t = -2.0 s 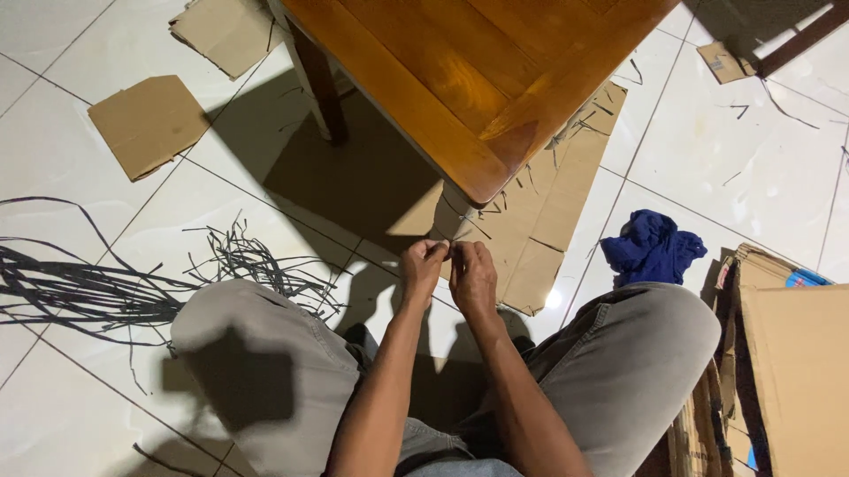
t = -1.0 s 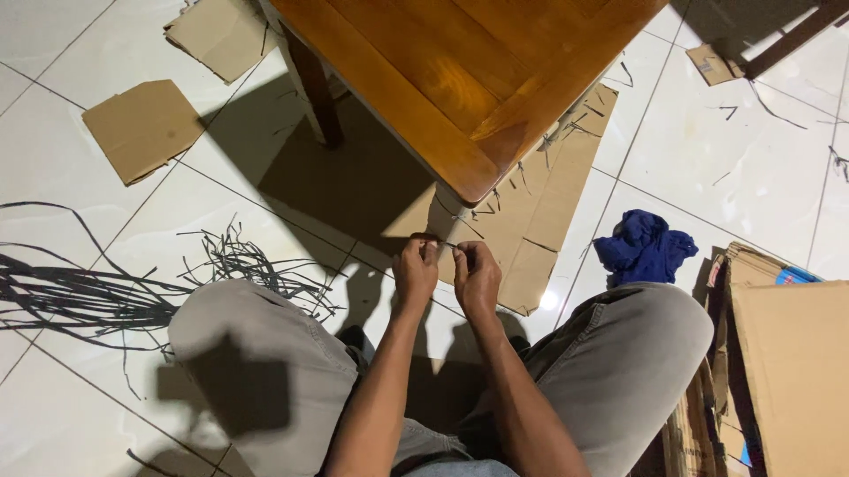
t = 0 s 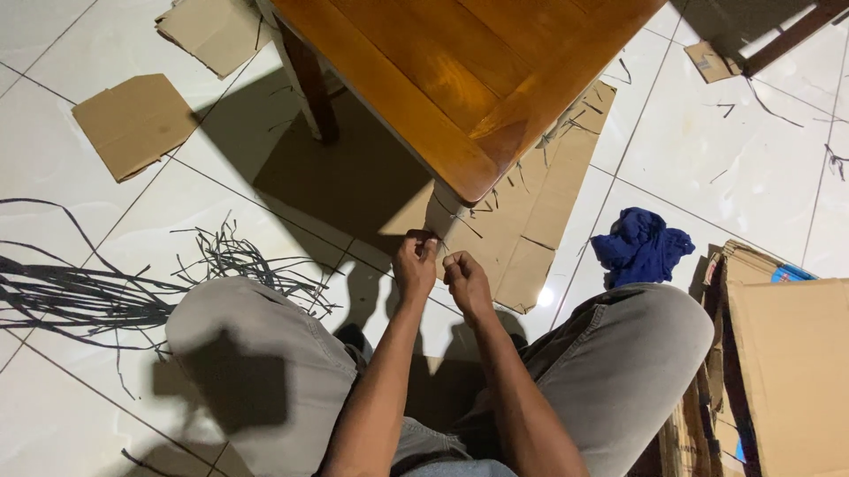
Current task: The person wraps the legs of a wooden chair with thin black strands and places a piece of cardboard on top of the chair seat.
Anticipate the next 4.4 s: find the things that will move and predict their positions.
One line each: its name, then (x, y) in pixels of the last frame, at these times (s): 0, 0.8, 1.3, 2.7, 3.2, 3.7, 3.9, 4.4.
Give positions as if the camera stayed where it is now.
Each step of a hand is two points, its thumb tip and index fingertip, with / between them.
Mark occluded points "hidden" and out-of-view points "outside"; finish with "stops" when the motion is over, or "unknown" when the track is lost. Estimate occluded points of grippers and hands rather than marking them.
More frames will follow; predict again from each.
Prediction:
thin black strand: hidden hidden hidden (308, 296) (363, 283) (383, 290) (396, 290) (416, 287)
left hand: (432, 241)/(430, 242) (422, 250)/(421, 250) (386, 290)/(383, 287) (339, 300)/(323, 293) (397, 304)/(401, 289) (419, 309)/(422, 304) (399, 281)/(408, 283) (376, 275)/(377, 271)
right hand: (448, 259)/(445, 268) (442, 276)/(441, 286) (409, 300)/(408, 305) (388, 309)/(391, 313) (407, 284)/(408, 289) (429, 283)/(427, 290) (432, 300)/(435, 303) (476, 293)/(481, 296)

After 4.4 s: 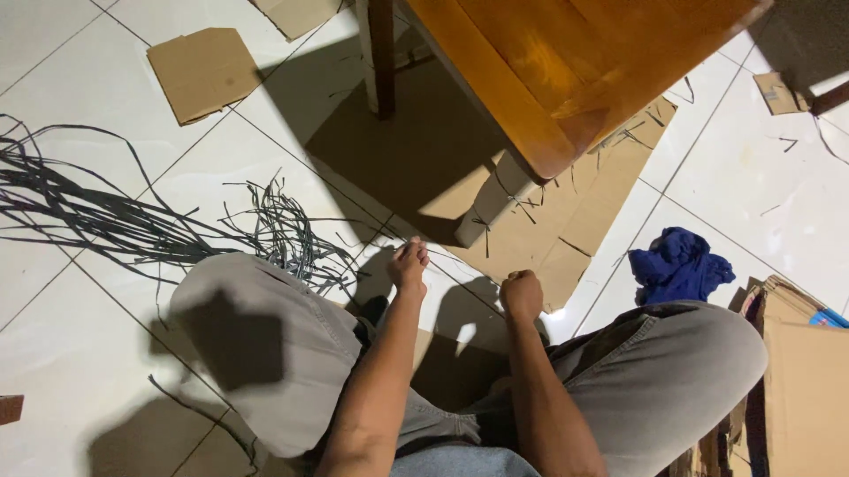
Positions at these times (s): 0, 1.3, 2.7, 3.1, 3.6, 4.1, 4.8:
thin black strand: (454, 260) (462, 245) (462, 239) (460, 251) (455, 255) (458, 249) (458, 249)
left hand: (416, 241)/(417, 238) (386, 234)/(373, 234) (440, 239)/(436, 240) (454, 250)/(454, 244) (465, 254)/(458, 254) (452, 263)/(451, 258) (451, 254)/(454, 252)
right hand: (513, 275)/(516, 279) (544, 264)/(541, 265) (489, 232)/(487, 241) (470, 258)/(466, 268) (451, 270)/(452, 269) (471, 244)/(473, 244) (465, 254)/(465, 247)

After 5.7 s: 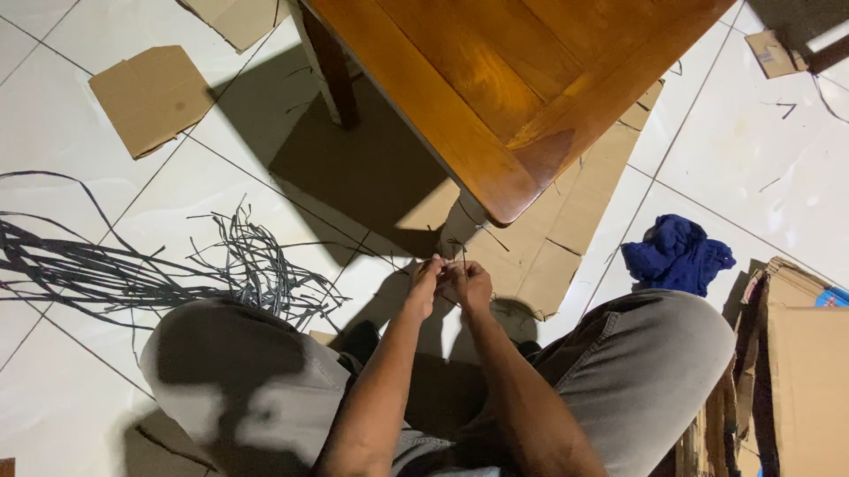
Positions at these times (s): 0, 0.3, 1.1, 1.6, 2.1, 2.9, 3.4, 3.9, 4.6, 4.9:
left hand: (438, 253)/(445, 261) (442, 254)/(448, 258) (426, 265)/(426, 269) (423, 263)/(423, 273) (418, 255)/(418, 261) (428, 253)/(423, 255) (446, 261)/(444, 264) stops
right hand: (454, 264)/(454, 272) (453, 269)/(453, 267) (468, 270)/(469, 263) (466, 264)/(472, 260) (468, 265)/(470, 265) (451, 268)/(453, 267) stops

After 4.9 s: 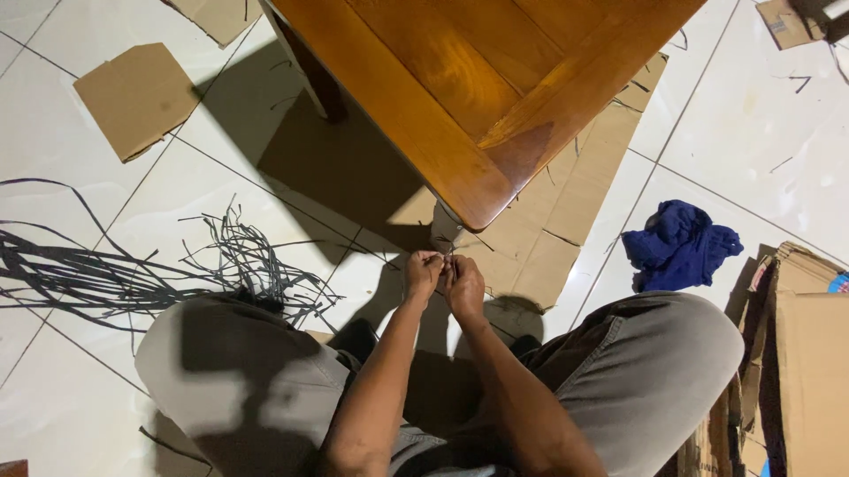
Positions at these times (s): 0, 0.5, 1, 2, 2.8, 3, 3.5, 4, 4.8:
left hand: (443, 259)/(443, 256) (443, 259)/(443, 256) (424, 255)/(418, 250) (435, 245)/(433, 243) (421, 235)/(415, 232) (420, 225)/(406, 220) (415, 194)/(417, 191) (503, 193)/(497, 188) outside
right hand: (449, 264)/(448, 265) (449, 266)/(449, 268) (459, 264)/(461, 264) (465, 278)/(469, 276) (488, 253)/(494, 249) (516, 231)/(523, 221) (556, 172)/(613, 133) (516, 190)/(601, 147) (528, 190)/(610, 132)

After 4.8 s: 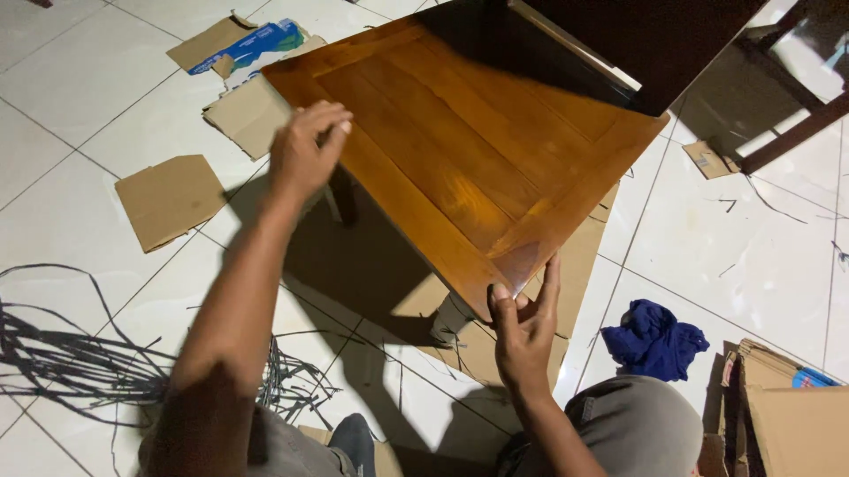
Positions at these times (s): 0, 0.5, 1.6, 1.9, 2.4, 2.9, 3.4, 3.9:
left hand: (345, 127)/(348, 119) (362, 137)/(367, 119) (358, 141)/(325, 133) (347, 188)/(310, 182) (338, 252)/(296, 245) (355, 273)/(300, 265) (487, 319)/(494, 303) (558, 388)/(569, 379)
right hand: (501, 290)/(558, 249) (590, 295)/(628, 248) (671, 254)/(684, 221) (692, 258)/(695, 219) (691, 265)/(696, 238) (699, 261)/(699, 241) (685, 253)/(685, 240) (689, 259)/(702, 259)

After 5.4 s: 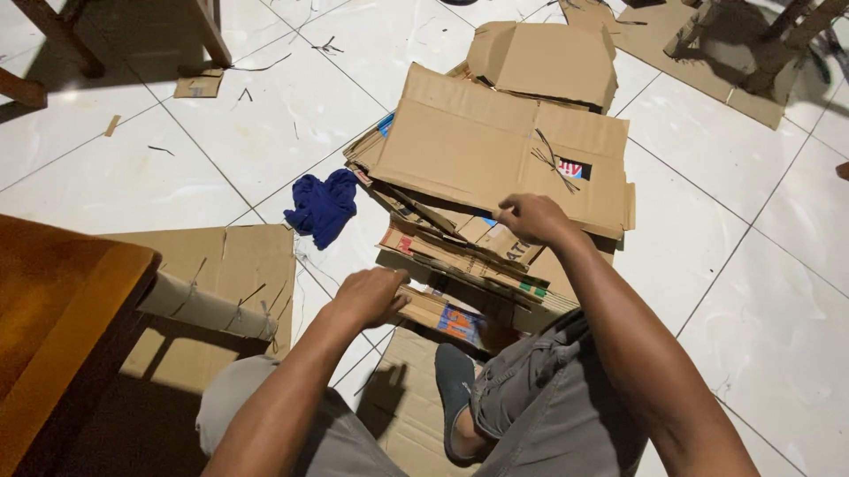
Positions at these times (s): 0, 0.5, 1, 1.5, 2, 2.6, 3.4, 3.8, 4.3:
folded cardboard strip with red mark: (471, 269) (454, 258) (436, 297) (440, 286) (441, 285) (444, 280) (460, 312) (407, 302) (407, 302)
cardboard seat cover with folded edges: (484, 233) (484, 233) (484, 233) (482, 239) (478, 236) (486, 235) (453, 190) (499, 198) (529, 235)
flat cardboard sheet with cutout: (501, 148) (501, 148) (501, 148) (501, 148) (501, 148) (501, 148) (510, 127) (589, 120) (589, 120)
left hand: (401, 297)/(403, 284) (396, 301)/(399, 288) (398, 297)/(400, 286) (401, 298)/(401, 284) (398, 295)/(400, 283) (399, 294)/(401, 284) (410, 279)/(409, 263) (418, 264)/(398, 241) (411, 267)/(394, 277)
right hand: (502, 218)/(502, 211) (495, 274)/(494, 255) (470, 315)/(474, 307) (497, 305)/(500, 285) (498, 291)/(498, 286) (498, 290)/(498, 278) (499, 234)/(502, 239) (670, 227)/(657, 233) (696, 257)/(685, 241)

